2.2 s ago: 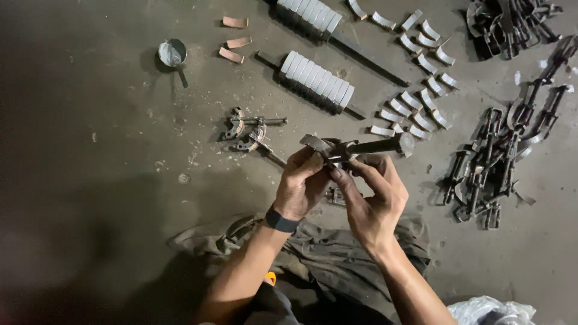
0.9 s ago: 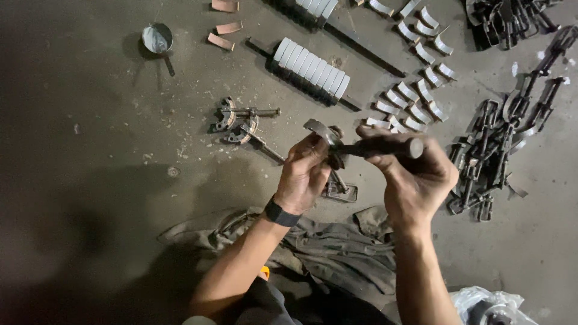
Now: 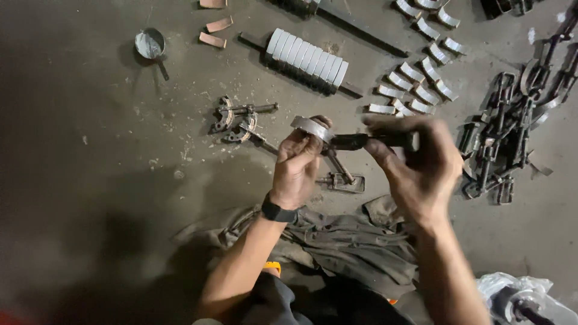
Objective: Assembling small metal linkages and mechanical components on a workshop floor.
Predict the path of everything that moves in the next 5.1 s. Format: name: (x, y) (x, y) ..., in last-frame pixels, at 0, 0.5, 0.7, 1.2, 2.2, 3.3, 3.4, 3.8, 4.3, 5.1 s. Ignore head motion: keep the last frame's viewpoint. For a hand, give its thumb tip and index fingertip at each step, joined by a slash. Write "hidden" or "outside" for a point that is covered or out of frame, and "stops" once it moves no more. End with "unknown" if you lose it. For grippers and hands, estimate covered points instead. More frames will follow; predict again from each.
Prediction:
screw clamp with curved brake shoe: (339, 140) (341, 140) (344, 146) (354, 156) (359, 143) (276, 167) (276, 168) (285, 178) (301, 191) (303, 190)
U-frame bolt clamp: (343, 183) (343, 183) (343, 183) (343, 183) (343, 183) (337, 185) (337, 186) (391, 177) (381, 194) (492, 231)
left hand: (316, 137)/(323, 126) (326, 137)/(327, 131) (338, 149)/(335, 135) (356, 171)/(347, 126) (332, 144)/(316, 107) (265, 152)/(285, 145) (266, 153)/(287, 148) (282, 159)/(299, 160) (302, 170)/(324, 162) (309, 170)/(329, 166)
right hand: (371, 143)/(391, 122) (376, 162)/(381, 156) (380, 161)/(388, 176) (381, 159)/(380, 184) (373, 170)/(362, 192) (331, 201)/(328, 187) (342, 200)/(339, 182) (385, 193)/(380, 167) (391, 193)/(386, 164) (431, 209)/(438, 182)

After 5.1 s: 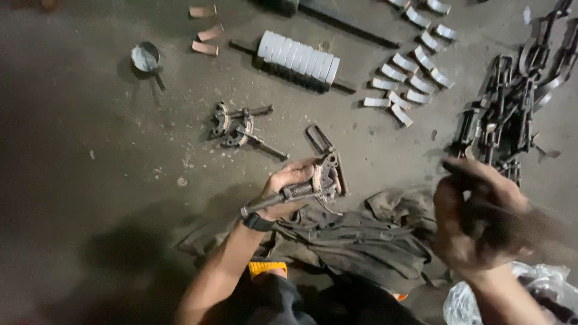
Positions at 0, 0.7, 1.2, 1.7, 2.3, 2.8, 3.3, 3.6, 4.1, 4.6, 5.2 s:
screw clamp with curved brake shoe: (303, 188) (313, 176) (316, 166) (271, 170) (286, 163) (276, 164) (287, 159) (302, 179) (298, 145) (304, 124) (296, 135)
U-frame bolt clamp: (492, 217) (409, 179) (348, 187) (334, 184) (307, 189) stops
U-frame bolt clamp: (322, 144) (322, 144) (322, 144) (322, 144) (322, 144) (319, 141) (352, 157) (317, 209) (317, 178) (321, 146) (341, 145)
left hand: (307, 167)/(327, 162) (314, 160)/(321, 160) (300, 166)/(282, 117) (279, 180)/(269, 165) (303, 176)/(297, 170) (290, 173)/(281, 166) (289, 171)/(283, 139) (294, 193)/(305, 158) (304, 152)/(301, 141) (307, 118)/(304, 114) (282, 143)/(280, 107)
right hand: (429, 198)/(433, 169) (381, 181)/(379, 175) (331, 202)/(329, 196) (326, 183)/(331, 188) (345, 176)/(348, 170) (326, 148)/(327, 139) (346, 166)/(336, 157) (322, 229)/(298, 219) (316, 196)/(309, 186) (318, 121)/(316, 123) (324, 167)/(328, 135)

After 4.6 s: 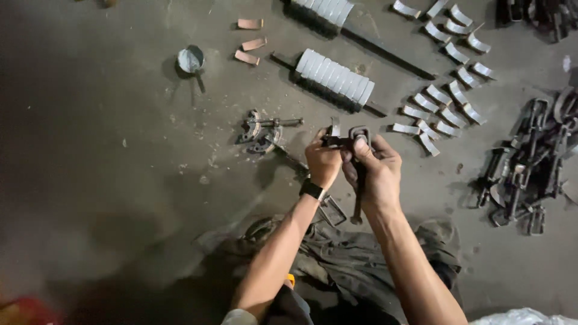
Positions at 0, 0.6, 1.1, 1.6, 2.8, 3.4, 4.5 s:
screw clamp with curved brake shoe: (336, 140) (328, 149) (342, 143) (303, 148) (234, 114) stops
U-frame bolt clamp: (359, 167) (383, 169) (374, 184) (335, 175) (349, 176) stops
U-frame bolt clamp: hidden hidden hidden hidden hidden (536, 159) (413, 145)
left hand: (339, 134)/(336, 129) (314, 156)/(318, 122) (311, 161)/(297, 148) (306, 166)/(310, 162) (335, 134)/(324, 114) (352, 158)/(344, 139) (390, 173)/(399, 171)
right hand: (358, 141)/(354, 142) (354, 186)/(363, 155) (369, 169)/(353, 178) (334, 174)/(336, 188) (556, 146)/outside (531, 153)/(536, 161) (423, 122)/(409, 111)

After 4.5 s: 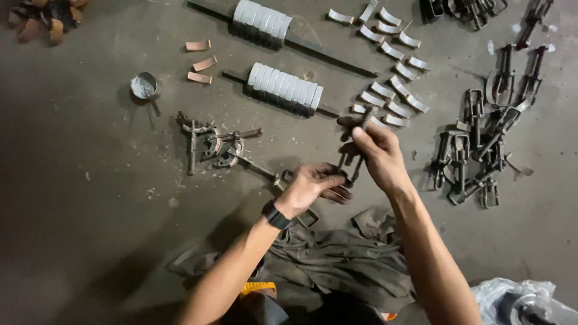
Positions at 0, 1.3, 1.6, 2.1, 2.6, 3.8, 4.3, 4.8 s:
U-frame bolt clamp: (354, 152) (278, 120) (297, 120) (306, 144) (298, 152) (309, 156) (325, 183) (335, 191)
curved silver brake shoe: hidden (318, 155) (300, 157) (289, 154) (294, 158) (289, 158) (293, 167) (301, 175)
curved brown brake lining: hidden hidden hidden hidden hidden (324, 172) (309, 178) (305, 174)
left hand: (339, 180)/(348, 177) (270, 152)/(263, 155) (281, 161)/(274, 122) (278, 157)/(288, 151) (284, 163)/(290, 151) (280, 162)/(289, 141) (288, 178)/(299, 158) (302, 183)/(306, 168)
right hand: (356, 131)/(344, 122) (333, 180)/(331, 171) (317, 178)/(317, 167) (310, 152)/(304, 135) (289, 157)/(286, 133) (343, 183)/(353, 190) (316, 196)/(328, 183) (317, 195)/(325, 184)

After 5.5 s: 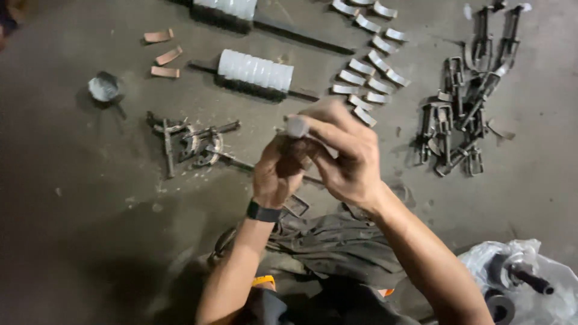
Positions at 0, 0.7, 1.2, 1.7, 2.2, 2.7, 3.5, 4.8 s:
U-frame bolt clamp: (296, 140) (281, 127) (273, 115) (302, 133) (307, 141) (312, 140) (315, 152) (325, 159)
curved silver brake shoe: (284, 151) (277, 146) (267, 140) (280, 146) (293, 152) (293, 152) (299, 158) hidden
curved brown brake lining: (290, 152) (285, 148) (275, 149) (288, 153) (301, 157) (299, 156) (304, 161) hidden
curved gray metal strip: hidden hidden (296, 152) (268, 134) (274, 129) (274, 128) (279, 134) (297, 145)
left hand: (277, 145)/(289, 134) (265, 142)/(283, 129) (251, 143)/(257, 126) (274, 144)/(285, 139) (270, 142)/(283, 126) (275, 143)/(286, 131) (281, 148)/(288, 136) (307, 158)/(306, 145)
right hand: (300, 143)/(295, 119) (477, 134)/(474, 132) (309, 171)/(317, 154) (287, 154)/(302, 141) (290, 156)/(308, 120) (308, 148)/(304, 129) (299, 169)/(305, 145) (347, 173)/(354, 169)

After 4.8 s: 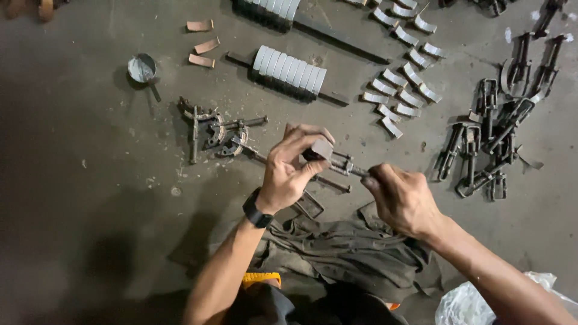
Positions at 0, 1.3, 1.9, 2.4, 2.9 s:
U-frame bolt clamp: (309, 206) (309, 206) (309, 206) (338, 214) (326, 210)
U-frame bolt clamp: (345, 165) (339, 165) (303, 175) (235, 212) (260, 231)
curved silver brake shoe: hidden (323, 144) (285, 138) (257, 189) (294, 201)
curved brown brake lining: hidden hidden (292, 146) (251, 193) (285, 209)
curved gray metal strip: (320, 148) (332, 135) (300, 142) (265, 215) (292, 233)
left hand: (328, 162)/(328, 149) (318, 164)/(320, 133) (287, 151)/(289, 139) (240, 183)/(260, 183) (274, 198)/(285, 207)
right hand: (366, 182)/(373, 179) (351, 181)/(362, 189) (319, 194)/(300, 201) (343, 234)/(337, 208) (340, 223)/(330, 189)

